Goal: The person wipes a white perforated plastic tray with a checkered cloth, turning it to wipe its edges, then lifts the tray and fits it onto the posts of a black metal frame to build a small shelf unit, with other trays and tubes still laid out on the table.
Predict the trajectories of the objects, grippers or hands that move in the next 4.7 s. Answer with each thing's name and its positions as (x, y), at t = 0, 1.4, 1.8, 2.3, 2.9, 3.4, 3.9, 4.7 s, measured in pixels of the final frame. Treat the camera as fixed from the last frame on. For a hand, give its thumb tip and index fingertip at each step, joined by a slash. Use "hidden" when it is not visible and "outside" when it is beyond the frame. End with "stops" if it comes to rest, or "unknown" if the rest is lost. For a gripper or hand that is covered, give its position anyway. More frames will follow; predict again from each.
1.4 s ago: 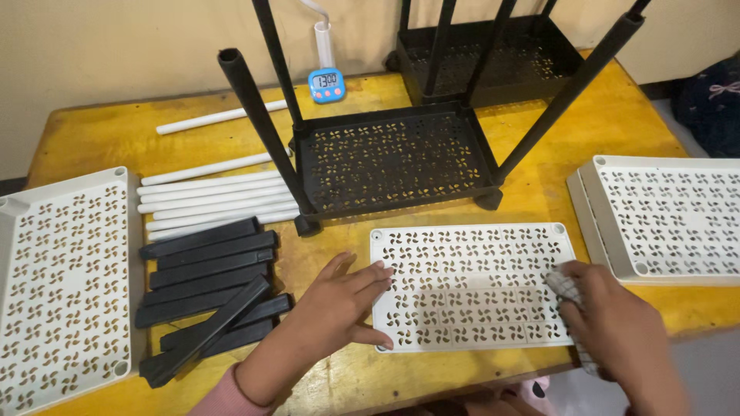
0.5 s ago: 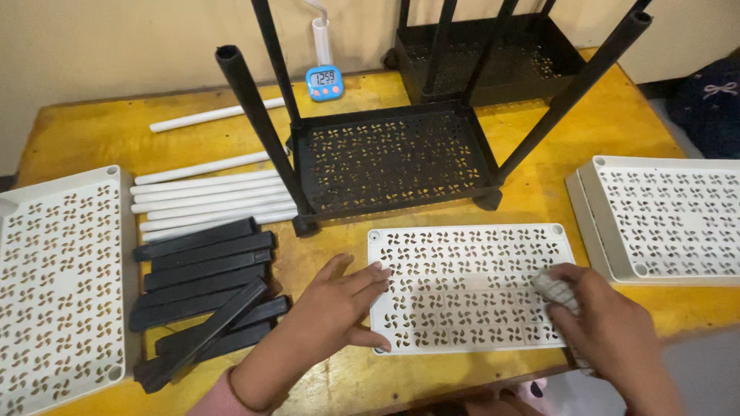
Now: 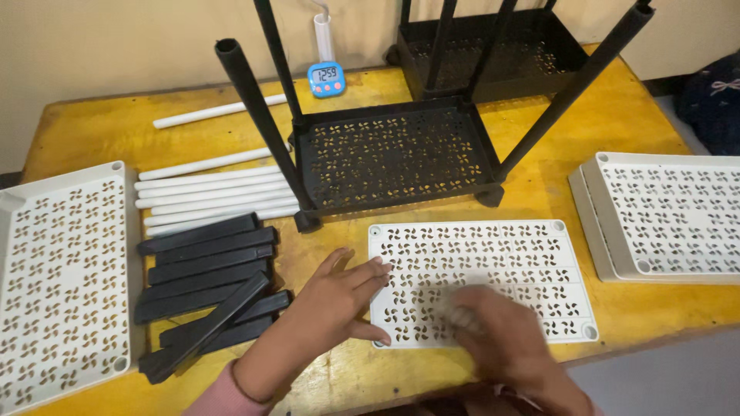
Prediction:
checkered cloth: (458, 312) (513, 305) (491, 276) (527, 268) (442, 288) (514, 229) (395, 301) (430, 255)
left hand: (385, 344)/(385, 279) (385, 345)/(382, 282) (390, 347)/(388, 281) (388, 348)/(386, 284) (388, 349)/(386, 285) (388, 346)/(385, 279) (383, 348)/(377, 289) (375, 356)/(384, 278)
right hand: (450, 324)/(448, 292) (508, 302)/(514, 271) (492, 285)/(490, 252) (517, 280)/(526, 240) (446, 306)/(430, 259) (511, 235)/(514, 204) (404, 317)/(384, 281) (437, 267)/(415, 240)

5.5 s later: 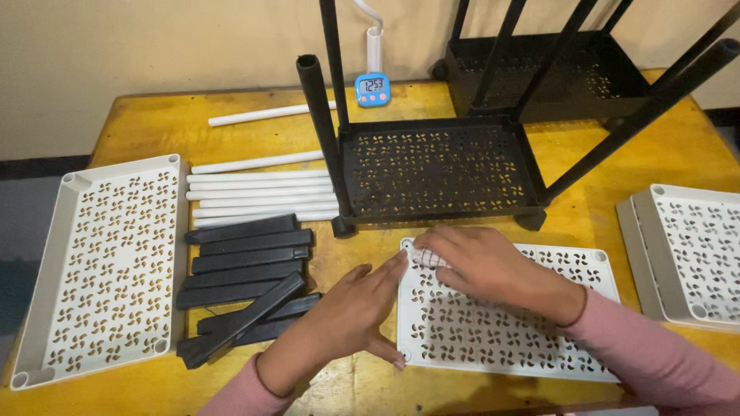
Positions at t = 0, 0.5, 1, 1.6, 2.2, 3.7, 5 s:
checkered cloth: (429, 258) (415, 370) (448, 257) (443, 255) (448, 246) (437, 263) (419, 338)
left hand: (400, 374)/(400, 257) (389, 362)/(395, 250) (397, 376)/(409, 269) (393, 376)/(419, 289) (400, 362)/(427, 312) (403, 339)/(414, 270) (402, 337)/(396, 271)
right hand: (437, 278)/(420, 251) (430, 394)/(395, 375) (441, 266)/(428, 237) (439, 267)/(425, 240) (444, 260)/(431, 230) (438, 292)/(414, 261) (433, 363)/(410, 344)

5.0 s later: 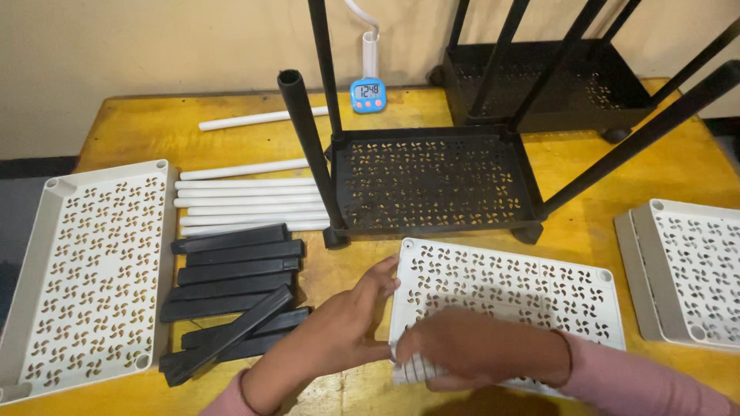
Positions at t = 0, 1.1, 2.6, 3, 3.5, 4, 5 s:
white perforated plastic tray: (506, 315) (512, 321) (502, 310) (498, 303) (494, 300) (494, 207) outside
checkered cloth: (416, 367) (635, 294) (600, 283) stops
left hand: (399, 353)/(393, 285) (396, 379)/(405, 314) (403, 370)/(427, 345) (408, 367)/(400, 303) (340, 341)/(342, 319) (251, 204)/(257, 158) outside
right hand: (432, 381)/(407, 360) (610, 274)/(643, 233) (608, 386)/(608, 342) (595, 383)/(600, 340) (631, 334)/(655, 302) (641, 209)/(726, 133) outside

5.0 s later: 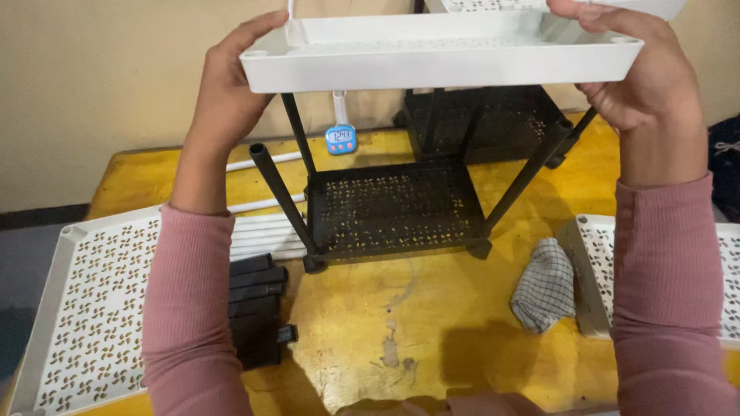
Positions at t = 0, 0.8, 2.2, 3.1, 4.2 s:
white perforated plastic tray: (442, 49) (451, 66) (423, 58) (375, 38) (418, 67)
left hand: (287, 68)/(285, 21) (290, 99)/(279, 55) (274, 60)/(267, 33) (267, 72)/(270, 54) (259, 55)/(261, 39)
right hand: (593, 8)/(566, 4) (606, 23)/(584, 21) (504, 61)/(505, 54) (507, 39)/(517, 15) (514, 54)/(511, 53)

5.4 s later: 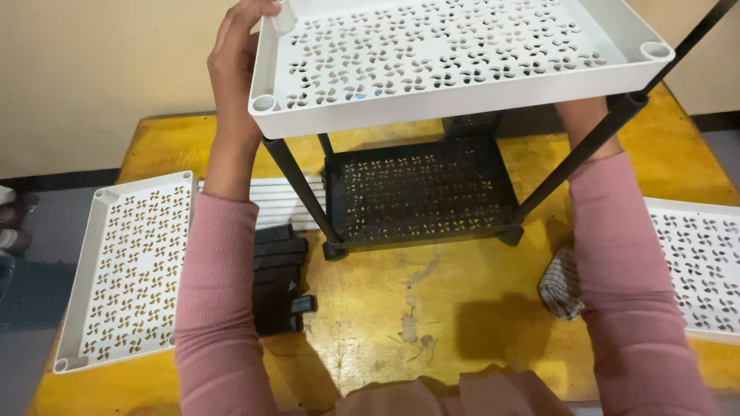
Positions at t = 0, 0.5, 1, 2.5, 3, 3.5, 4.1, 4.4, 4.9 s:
white perforated plastic tray: (445, 55) (426, 63) (435, 61) (454, 41) (450, 49) (444, 62) (440, 53) (447, 48) (448, 61)
left hand: (283, 47)/(274, 14) (271, 58)/(256, 9) (488, 172)/(487, 115) (281, 144)/(283, 81) (295, 132)/(284, 88) (325, 137)/(290, 113) (244, 47)/(277, 5) (265, 61)/(291, 20) (271, 51)/(286, 24)
right hand: (543, 39)/(545, 17) (653, 77)/(675, 4) (633, 133)/(643, 45) (673, 79)/(634, 44) (653, 76)/(617, 70) (655, 95)/(639, 61) (699, 27)/outside (676, 18)/outside (658, 40)/(596, 22)

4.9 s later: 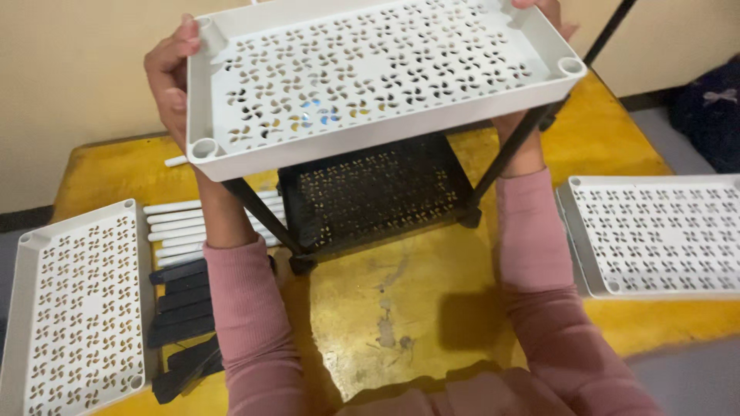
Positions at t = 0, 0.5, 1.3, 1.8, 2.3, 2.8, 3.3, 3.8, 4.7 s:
white perforated plastic tray: (372, 75) (373, 84) (366, 66) (370, 75) (379, 68) (351, 77) (150, 65) (16, 46) (42, 83)
black wheeled shelf frame with four posts: (376, 194) (376, 194) (376, 194) (375, 194) (378, 193) (357, 189) (248, 169) (141, 120) (158, 148)
left hand: (180, 79)/(196, 47) (177, 112)/(202, 56) (124, 93)/(159, 28) (181, 194)/(196, 130) (299, 229)/(285, 193) (262, 243)/(245, 238) (119, 217)/(90, 212) (20, 170)/outside (60, 178)/(44, 166)
right hand: (567, 42)/(510, 26) (570, 50)/(517, 28) (581, 60)/(544, 26) (479, 209)/(469, 184) (476, 211)/(469, 199) (458, 209)/(455, 198) (347, 191)/(345, 182) (227, 134)/(225, 125) (223, 155)/(225, 146)

